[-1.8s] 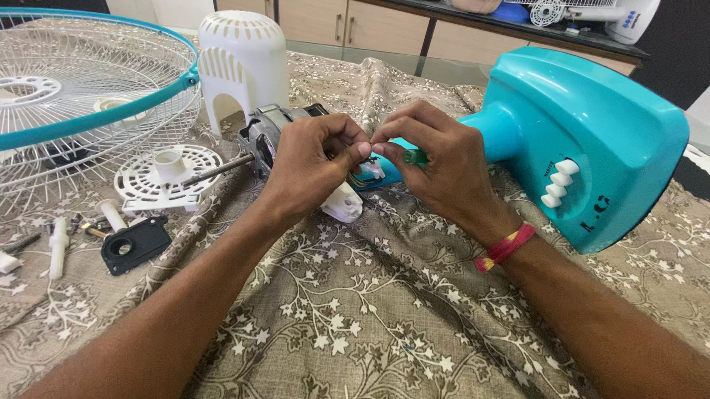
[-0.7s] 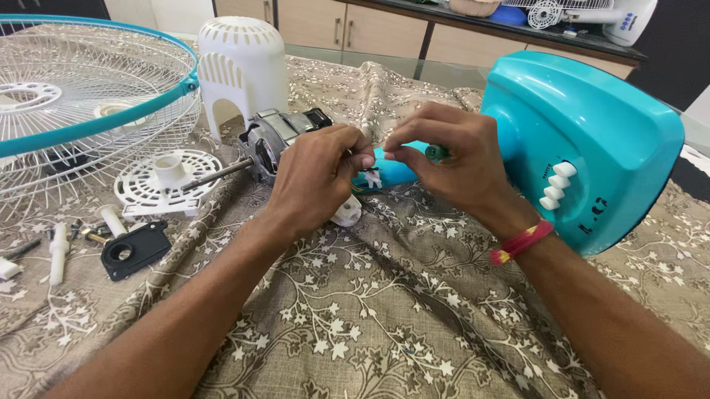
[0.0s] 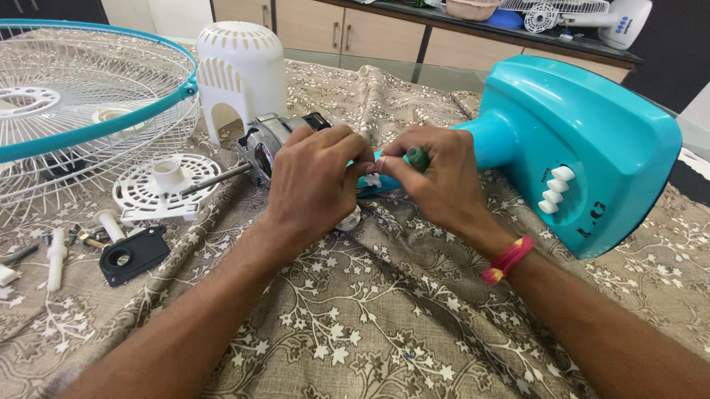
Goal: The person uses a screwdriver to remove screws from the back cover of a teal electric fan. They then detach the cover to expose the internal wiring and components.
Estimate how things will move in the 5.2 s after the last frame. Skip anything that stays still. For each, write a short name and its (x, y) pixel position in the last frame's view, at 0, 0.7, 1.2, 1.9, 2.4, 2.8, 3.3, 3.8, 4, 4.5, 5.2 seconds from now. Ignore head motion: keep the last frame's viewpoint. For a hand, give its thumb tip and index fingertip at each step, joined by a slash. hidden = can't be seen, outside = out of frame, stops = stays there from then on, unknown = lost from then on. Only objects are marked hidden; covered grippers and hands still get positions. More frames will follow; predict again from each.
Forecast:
green screwdriver: (416, 158) (438, 166) (424, 176) (430, 157) (429, 178) (425, 166) (437, 176) (420, 172) (425, 162) (436, 175) (430, 160)
left hand: (366, 163)/(361, 161) (364, 166)/(360, 162) (367, 168)/(359, 169) (371, 169)/(368, 167) (365, 170)/(366, 165) (369, 172)/(363, 169) (369, 165)/(365, 164) (367, 173)/(368, 167) (374, 177)/(367, 167) (370, 172)/(365, 164) (368, 165)/(362, 159)
right hand: (386, 161)/(386, 157) (396, 163)/(390, 149) (383, 177)/(382, 159) (399, 151)/(395, 182) (385, 181)/(386, 163) (394, 165)/(399, 188) (390, 170)/(387, 155) (390, 168)/(395, 173) (391, 162)/(395, 194) (389, 177)/(389, 160) (396, 146)/(391, 182)

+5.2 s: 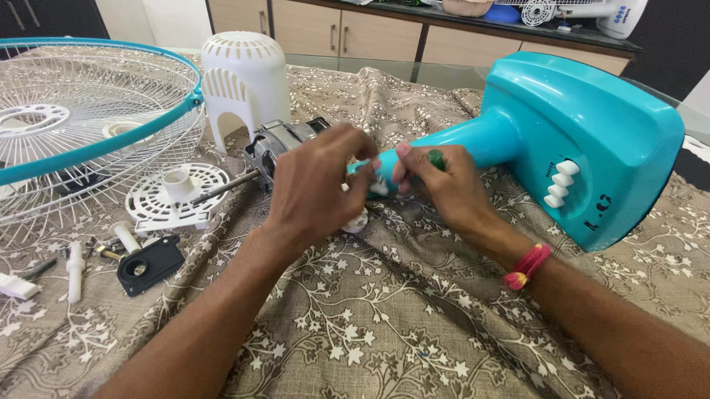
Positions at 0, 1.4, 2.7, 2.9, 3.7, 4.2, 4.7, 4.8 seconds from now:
teal fan base with stand: (570, 144) (563, 144) (578, 141) (574, 138) (565, 135) (556, 134) (558, 145) (555, 146)
green screwdriver: (435, 160) (439, 160) (454, 144) (456, 144) outside hidden hidden hidden
metal fan motor with shaft and white bracket: (280, 146) (280, 146) (299, 158) (311, 147) (306, 153) (293, 134) (303, 126) (312, 112)
left hand: (373, 167)/(368, 162) (423, 94)/(376, 83) (337, 179)/(341, 166) (339, 173)/(338, 156) (345, 167)/(335, 142) (319, 165)/(255, 127) (336, 140)/(269, 128) (345, 126)/(282, 115)
right hand: (401, 147)/(397, 183) (427, 175)/(416, 140) (445, 152)/(439, 111) (453, 153)/(440, 116) (651, 17)/(638, 23) (574, 63)/(537, 78) (589, 111)/(530, 130) (590, 112)/(535, 118)

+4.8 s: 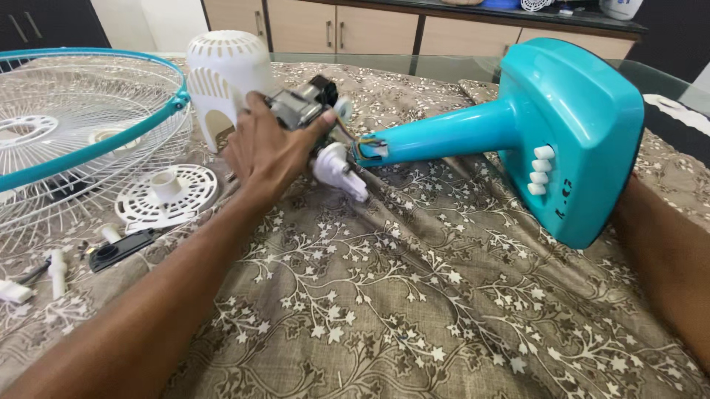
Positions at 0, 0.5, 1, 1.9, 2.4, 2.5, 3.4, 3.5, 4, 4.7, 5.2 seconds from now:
teal fan base with stand: (550, 133) (546, 138) (524, 142) (479, 116) (451, 126) (458, 126) (467, 127) (466, 126) (471, 128) (470, 127) (478, 125)
green screwdriver: hidden hidden hidden hidden (532, 167) (532, 161) (531, 70) (528, 78) (553, 74) (488, 199) (487, 240)
metal fan motor with shaft and white bracket: (298, 109) (352, 80) (335, 88) (336, 98) stops
left hand: (332, 121)/(272, 113) (372, 101)/(329, 60) (350, 100)/(304, 75) (435, 161)/(416, 113) (394, 136)/(364, 89) (402, 149)/(372, 97) (437, 163)/(411, 129) (433, 164)/(407, 131) (446, 195)/(406, 96) (446, 198)/(422, 97) (448, 199)/(418, 99)
right hand: (584, 97)/(528, 105) (562, 144)/(532, 162) (551, 131)/(540, 139) (552, 106)/(559, 132) (505, 139)/(511, 163) (516, 142)/(524, 153) (535, 54)/(524, 66) (534, 62)/(526, 67) (556, 83)/(588, 56) (561, 65)/(576, 63) (468, 188)/(472, 176)

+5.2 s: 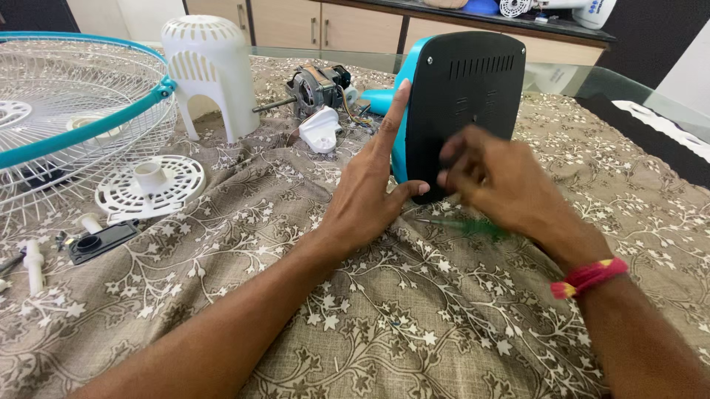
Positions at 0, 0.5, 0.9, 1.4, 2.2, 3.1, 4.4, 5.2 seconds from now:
green screwdriver: (466, 226) (466, 226) (499, 221) (535, 57) (527, 51) (483, 20) (362, 55) (367, 104)
metal fan motor with shaft and white bracket: (317, 89) (317, 89) (317, 89) (317, 89) (314, 87) (323, 82) (331, 100) (318, 82)
left hand: (429, 187)/(399, 88) (429, 188)/(388, 109) (426, 181)/(383, 108) (426, 185)/(392, 91) (353, 114)/(367, 104) (345, 129)/(341, 126) (345, 95)/(347, 87) (336, 98)/(337, 95)
right hand: (447, 176)/(451, 165) (467, 231)/(477, 234) (482, 215)/(486, 217) (528, 42)/(536, 42) (520, 52)/(514, 44) (474, 32)/(462, 18) (328, 71)/(344, 45) (350, 105)/(355, 109)

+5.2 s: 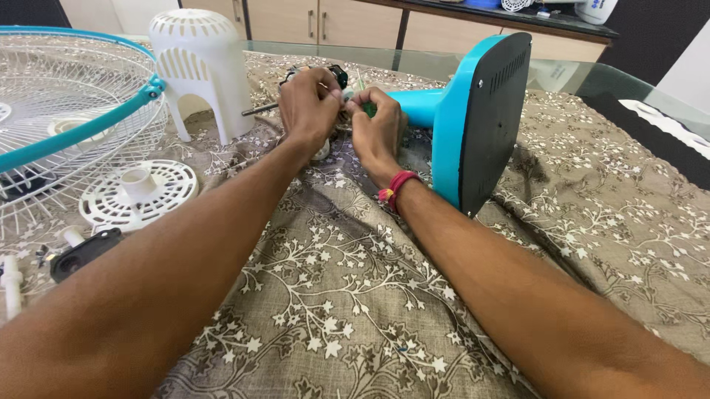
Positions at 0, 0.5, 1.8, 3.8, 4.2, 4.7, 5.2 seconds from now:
teal fan base with stand: (475, 120) (475, 120) (475, 120) (475, 120) (475, 120) (445, 124) (431, 133)
green screwdriver: (367, 102) (376, 101) (375, 90) hidden (540, 107) (528, 95) (506, 72)
left hand: (335, 95)/(336, 92) (334, 98)/(348, 96) (351, 97)/(343, 101) (319, 59)/(323, 71) (485, 176)/(425, 128) (387, 113)/(377, 124) (362, 111)/(360, 140)
right hand: (349, 103)/(354, 107) (366, 101)/(375, 92) (350, 95)/(370, 88) outside (541, 89)/(530, 97) (508, 124)/(510, 137) (521, 73)/(519, 63)

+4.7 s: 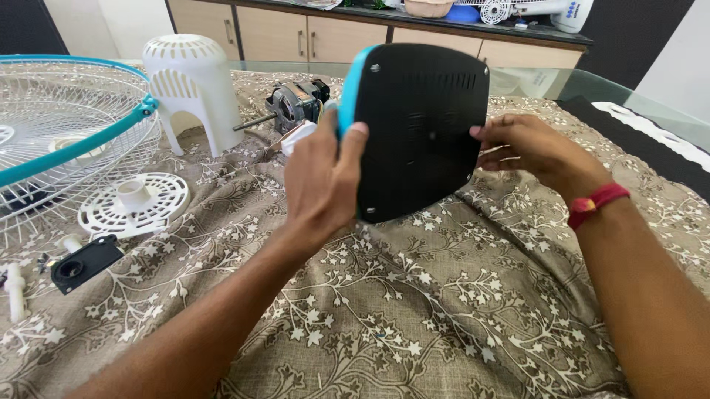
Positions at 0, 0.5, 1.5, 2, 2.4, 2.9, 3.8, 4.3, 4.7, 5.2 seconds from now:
teal fan base with stand: (416, 131) (397, 138) stops
green screwdriver: (494, 102) (462, 82) (428, 97) (431, 96) (426, 92) (433, 90) (424, 94) (422, 92) (424, 94) (425, 100)
left hand: (358, 121)/(353, 133) (334, 120)/(337, 147) (358, 130)/(353, 143) (371, 146)/(340, 113) (370, 146)/(339, 117) (375, 151)/(343, 124) (372, 150)/(341, 124) (371, 149)/(342, 127) (373, 149)/(346, 128) (373, 156)/(344, 124)
right hand: (480, 129)/(483, 141) (474, 83)/(473, 74) (418, 76)/(422, 88) (411, 72)/(419, 84) (411, 85)/(415, 79) (419, 65)/(441, 81) (424, 79)/(429, 90) (421, 74)/(428, 89) (412, 81)/(419, 80) (419, 82)/(427, 91)

